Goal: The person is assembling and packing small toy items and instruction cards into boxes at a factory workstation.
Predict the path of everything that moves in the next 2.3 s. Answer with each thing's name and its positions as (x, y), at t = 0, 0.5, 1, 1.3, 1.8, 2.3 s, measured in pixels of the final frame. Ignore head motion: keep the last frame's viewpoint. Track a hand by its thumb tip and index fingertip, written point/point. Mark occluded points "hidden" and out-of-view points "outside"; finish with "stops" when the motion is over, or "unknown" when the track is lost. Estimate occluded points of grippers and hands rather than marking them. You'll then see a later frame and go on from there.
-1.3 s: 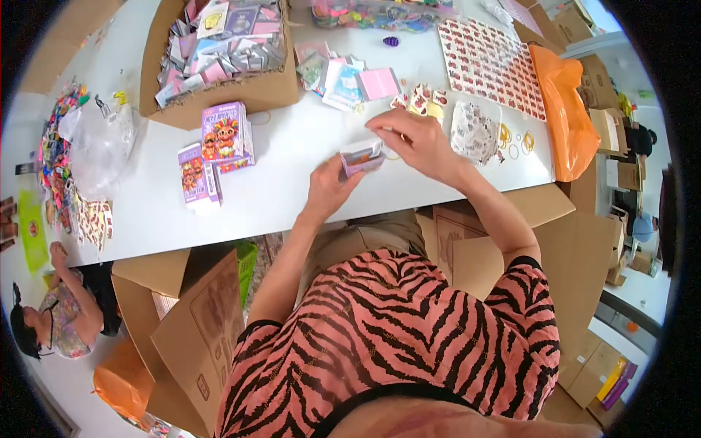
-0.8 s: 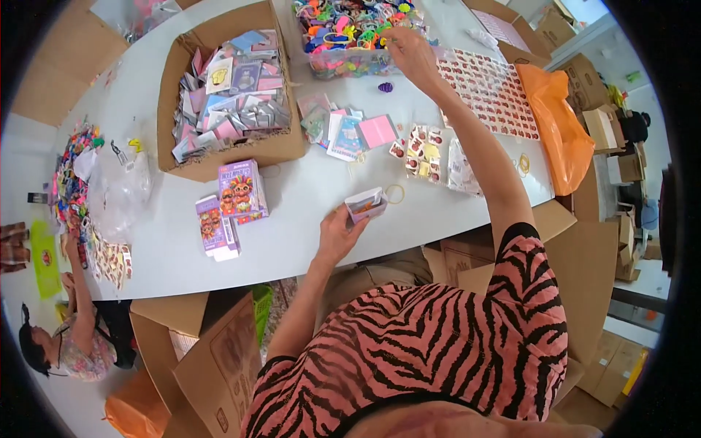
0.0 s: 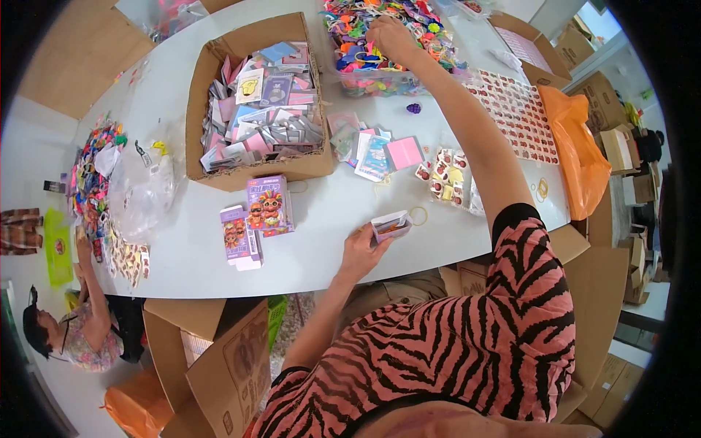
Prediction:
small open purple box: (391, 227) (390, 224) (387, 216) (383, 221) (388, 222) (376, 222)
pink deflated balloon: hidden (383, 18) (406, 169) (409, 209) (410, 197) (394, 226)
right hand: (375, 39)/(369, 38) outside (426, 139)/(411, 141) (421, 187)/(410, 190) (422, 171)/(410, 171) (416, 205)/(407, 198)

